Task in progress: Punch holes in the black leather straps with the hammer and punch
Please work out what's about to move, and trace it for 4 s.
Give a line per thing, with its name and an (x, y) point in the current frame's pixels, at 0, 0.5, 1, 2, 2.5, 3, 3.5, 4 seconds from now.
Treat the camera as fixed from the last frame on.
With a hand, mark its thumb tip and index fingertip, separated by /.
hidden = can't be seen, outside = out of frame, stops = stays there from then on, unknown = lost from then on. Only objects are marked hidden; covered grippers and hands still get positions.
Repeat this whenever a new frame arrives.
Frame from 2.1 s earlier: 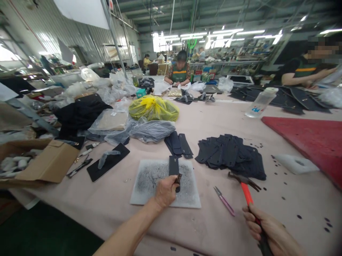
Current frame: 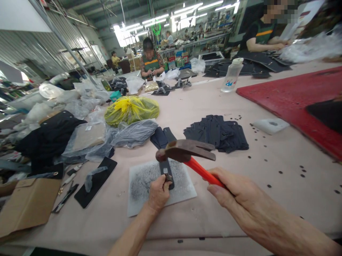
claw hammer with red and black handle: (213, 179) (210, 157) (186, 176) (245, 175) (249, 182) stops
metal hole punch: (167, 176) (169, 179) (169, 176) (166, 175) (150, 169) (152, 178) (154, 172) (153, 171)
left hand: (167, 182)/(171, 180) (166, 183)/(170, 181) (166, 184)/(170, 182) (166, 183)/(170, 181) (158, 174)/(162, 172) (156, 181)/(160, 176) stops
right hand: (209, 185)/(212, 193) (200, 172)/(206, 180) (193, 179)/(205, 185) (242, 177)/(242, 177) (174, 185)/(168, 178) (179, 187)/(172, 182) (178, 189)/(175, 191) (177, 190)/(172, 183)

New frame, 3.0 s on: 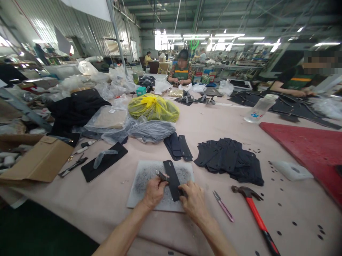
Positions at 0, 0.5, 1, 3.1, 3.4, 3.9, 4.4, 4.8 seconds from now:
metal hole punch: (162, 176) (164, 172) (163, 171) (163, 172) (163, 172) (147, 175) (146, 169) (147, 169)
black leather strap: (173, 180) (173, 179) (173, 180) (173, 180) (174, 180) (175, 177) (191, 200) (184, 207)
left hand: (165, 181)/(169, 178) (165, 179)/(169, 177) (165, 179)/(169, 177) (165, 179)/(170, 177) (165, 179)/(170, 177) (156, 175)/(158, 172) (154, 173)/(154, 174) (156, 172)/(155, 174)
right hand: (185, 195)/(179, 188) (184, 197)/(181, 197) (182, 197)/(179, 189) (212, 230)/(215, 234) (179, 196)/(181, 189) (183, 187)/(182, 192) (206, 192)/(206, 191) (204, 177)/(203, 176)

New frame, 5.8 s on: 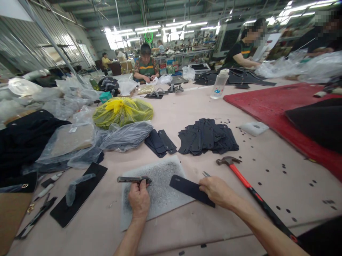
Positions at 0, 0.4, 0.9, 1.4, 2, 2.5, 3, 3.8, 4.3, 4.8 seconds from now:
black leather strap: (192, 190) (188, 187) (187, 186) (188, 186) (188, 186) (184, 188) (176, 194) (162, 204) stops
right hand: (202, 186)/(205, 194) (196, 182)/(193, 186) (208, 196)/(203, 181) (210, 200)/(204, 180) (210, 197)/(203, 183) (203, 199)/(198, 186) unknown

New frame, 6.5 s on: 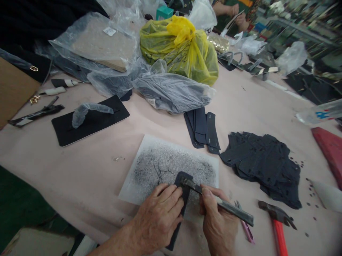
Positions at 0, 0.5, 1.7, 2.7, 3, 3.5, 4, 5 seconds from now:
metal hole punch: (216, 200) (213, 195) (178, 167) (172, 167) (175, 172) (176, 173) (178, 173) (185, 173)
left hand: (182, 215)/(187, 202) (182, 215)/(187, 201) (184, 178)/(187, 173) (181, 176)/(181, 168) (180, 179)/(185, 173) (182, 179)/(187, 174) (182, 178)/(189, 175) (185, 181)/(193, 179)
right hand: (205, 190)/(201, 191) (196, 185)/(195, 188) (182, 230)/(188, 204) (178, 229)/(185, 206) stops

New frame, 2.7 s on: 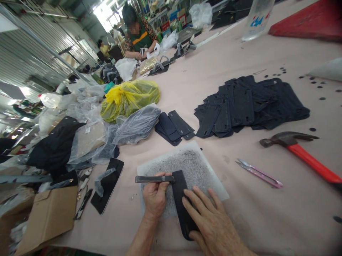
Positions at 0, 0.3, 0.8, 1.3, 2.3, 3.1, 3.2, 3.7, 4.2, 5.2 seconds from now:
claw hammer with red and black handle: (322, 169) (322, 169) (322, 169) (322, 169) hidden (216, 158) (210, 162) (190, 173) (194, 170) (170, 203)
metal hole punch: (155, 179) (159, 181) (159, 181) (160, 181) (164, 177) (170, 175) (170, 175) (170, 173) (169, 175) (169, 178)
left hand: (166, 180)/(164, 174) (167, 182)/(168, 176) (167, 182)/(168, 176) (167, 181)/(169, 176) (168, 183)/(172, 176) (169, 185)/(174, 180) stops

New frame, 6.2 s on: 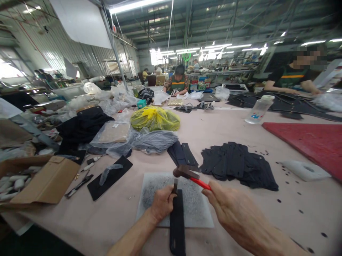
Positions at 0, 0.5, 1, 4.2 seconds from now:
claw hammer with red and black handle: (207, 187) (262, 205) (271, 214) (271, 214)
metal hole punch: (175, 186) (173, 188) (172, 190) (152, 192)
black leather strap: (177, 221) (177, 221) (180, 226) (188, 155)
left hand: (172, 194)/(178, 192) (172, 194)/(177, 192) (175, 196)/(180, 194) (160, 196)/(159, 192)
right hand: (202, 192)/(208, 199) (258, 206)/(267, 226) (186, 204)/(184, 201) (188, 159)/(192, 158)

